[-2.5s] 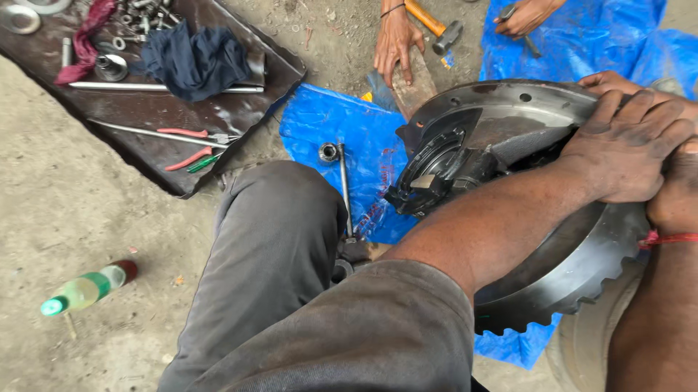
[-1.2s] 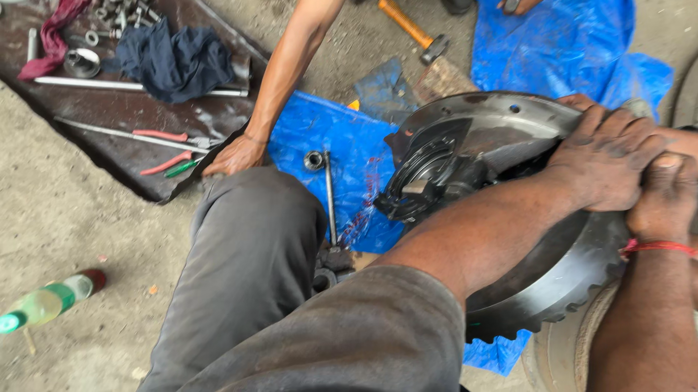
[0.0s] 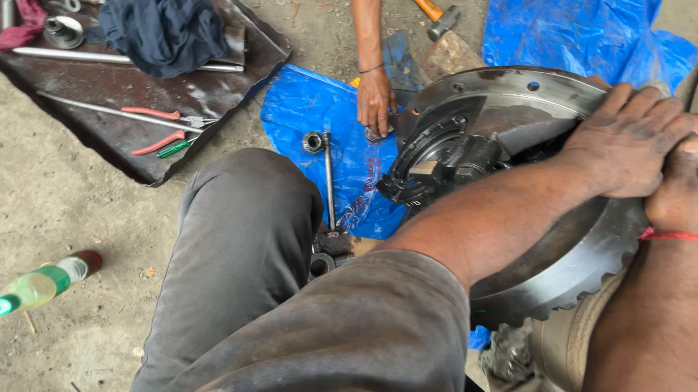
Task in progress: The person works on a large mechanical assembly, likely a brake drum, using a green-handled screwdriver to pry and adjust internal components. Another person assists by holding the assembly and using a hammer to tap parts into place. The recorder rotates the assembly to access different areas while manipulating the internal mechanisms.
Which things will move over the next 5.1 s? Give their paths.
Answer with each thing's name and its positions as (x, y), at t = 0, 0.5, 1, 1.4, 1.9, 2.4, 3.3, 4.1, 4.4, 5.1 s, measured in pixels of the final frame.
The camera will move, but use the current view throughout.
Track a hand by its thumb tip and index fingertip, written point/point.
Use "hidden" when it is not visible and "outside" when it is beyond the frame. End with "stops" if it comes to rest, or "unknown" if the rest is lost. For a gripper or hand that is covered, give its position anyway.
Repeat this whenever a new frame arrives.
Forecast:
large metal differential assembly with ring gear: (529, 196) (499, 189) (513, 200) (512, 186) (513, 188) (503, 193) (500, 189) (504, 189) (498, 191) (493, 194)
left hand: (654, 164)/(683, 126) (636, 170)/(656, 127) (670, 158)/(675, 118) (656, 155)/(663, 117) (664, 154)/(668, 115) (640, 157)/(655, 118) (644, 148)/(643, 115) (637, 151)/(646, 115) (627, 157)/(639, 122) (622, 160)/(636, 122)
right hand: (689, 146)/(666, 128) (654, 153)/(676, 142) (671, 146)/(668, 139) (675, 138)/(662, 146) (681, 136)/(669, 143) (674, 135)/(664, 131) (661, 131)/(653, 130) (667, 130)/(655, 136) (661, 136)/(655, 132) (653, 140)/(644, 140)

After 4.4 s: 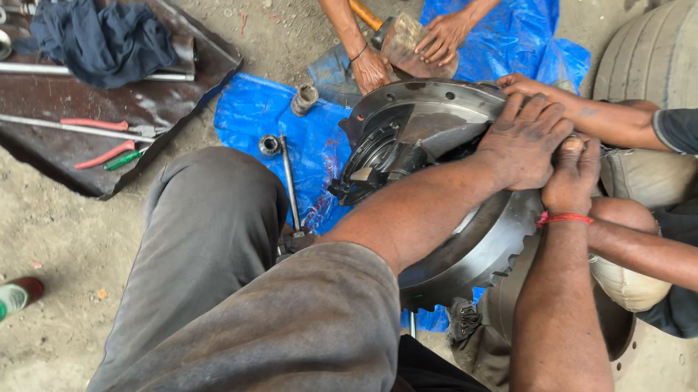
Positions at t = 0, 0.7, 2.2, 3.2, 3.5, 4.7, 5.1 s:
large metal differential assembly with ring gear: (449, 191) (446, 194) (436, 198) (443, 204) (443, 203) (464, 181) (465, 184)
left hand: (550, 158)/(556, 128) (546, 160)/(554, 129) (539, 166)/(550, 141) (537, 179)/(556, 152) (539, 176)/(555, 149) (550, 164)/(572, 137) (546, 167)/(575, 142)
right hand: (572, 140)/(567, 137) (567, 143)/(560, 143) (554, 155)/(554, 154) (558, 163)/(560, 161) (558, 163)/(558, 161) (577, 155)/(581, 147) (569, 156)/(571, 156)

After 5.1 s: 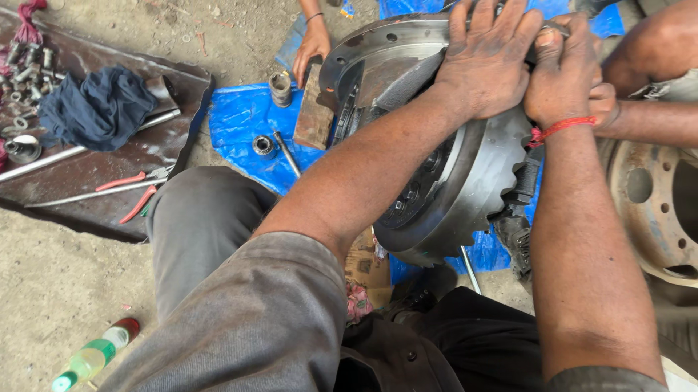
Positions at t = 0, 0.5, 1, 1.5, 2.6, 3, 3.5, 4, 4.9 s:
large metal differential assembly with ring gear: (436, 131) (434, 158) (420, 226) (417, 235) (424, 225) (417, 213) (411, 211) (412, 208) (431, 176)
left hand: (516, 68)/(535, 18) (503, 46)/(479, 34) (452, 157)/(435, 154) (454, 174)/(433, 161) (424, 185)/(415, 149) (384, 140)/(371, 134) (382, 130)/(369, 133) (392, 137)/(379, 144) (417, 130)/(398, 143)
right hand: (550, 35)/(554, 33) (525, 89)/(547, 80) (472, 204)/(527, 171) (482, 209)/(527, 184) (471, 212)/(524, 172) (465, 208)/(514, 169) (487, 191)/(505, 174) (484, 172)/(493, 174) (514, 172)/(518, 188)

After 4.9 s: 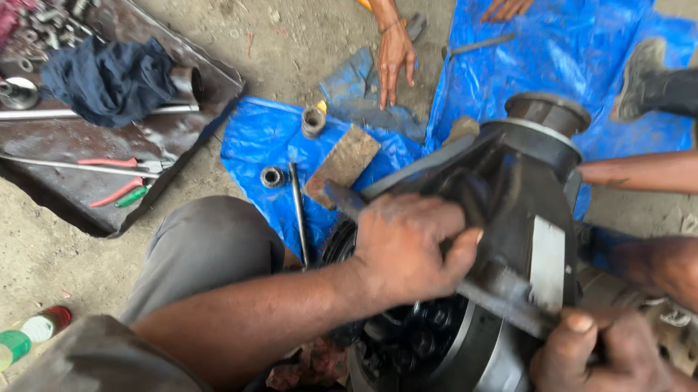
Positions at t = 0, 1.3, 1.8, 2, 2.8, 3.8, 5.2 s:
large metal differential assembly with ring gear: (469, 283) (425, 283) (440, 274) (440, 274) (461, 279) (475, 302) (466, 271)
left hand: (471, 235)/(442, 239) (448, 184)/(426, 186) (442, 188)/(420, 193) (447, 187)/(423, 193) (470, 160)/(446, 164) (475, 148)/(448, 155) (554, 119)/(524, 102)
right hand: (575, 314)/(571, 327) (558, 242)/(570, 278) (555, 246)/(560, 279) (560, 246)/(566, 278) (587, 240)/(601, 284) (613, 237)/(623, 275) (590, 200)/(604, 202)

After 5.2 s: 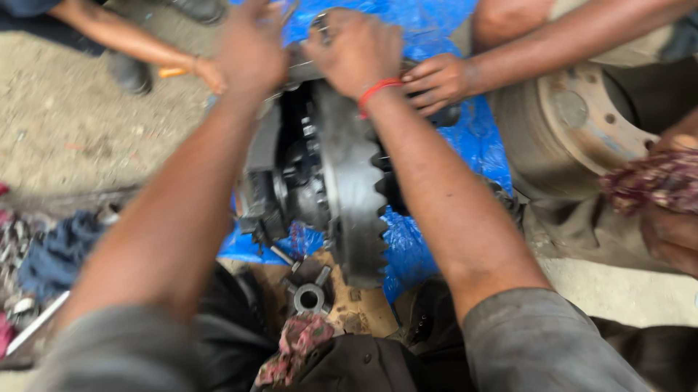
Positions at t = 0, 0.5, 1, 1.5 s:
large metal differential assembly with ring gear: (327, 147) (342, 151) (347, 161) (346, 166)
left hand: (279, 17)/(265, 22) (351, 31)/(335, 37) (326, 31)/(321, 41) (319, 41)/(313, 51)
right hand: (308, 36)/(330, 35) (346, 135)/(390, 98) (338, 128)/(385, 102) (337, 142)/(380, 114)

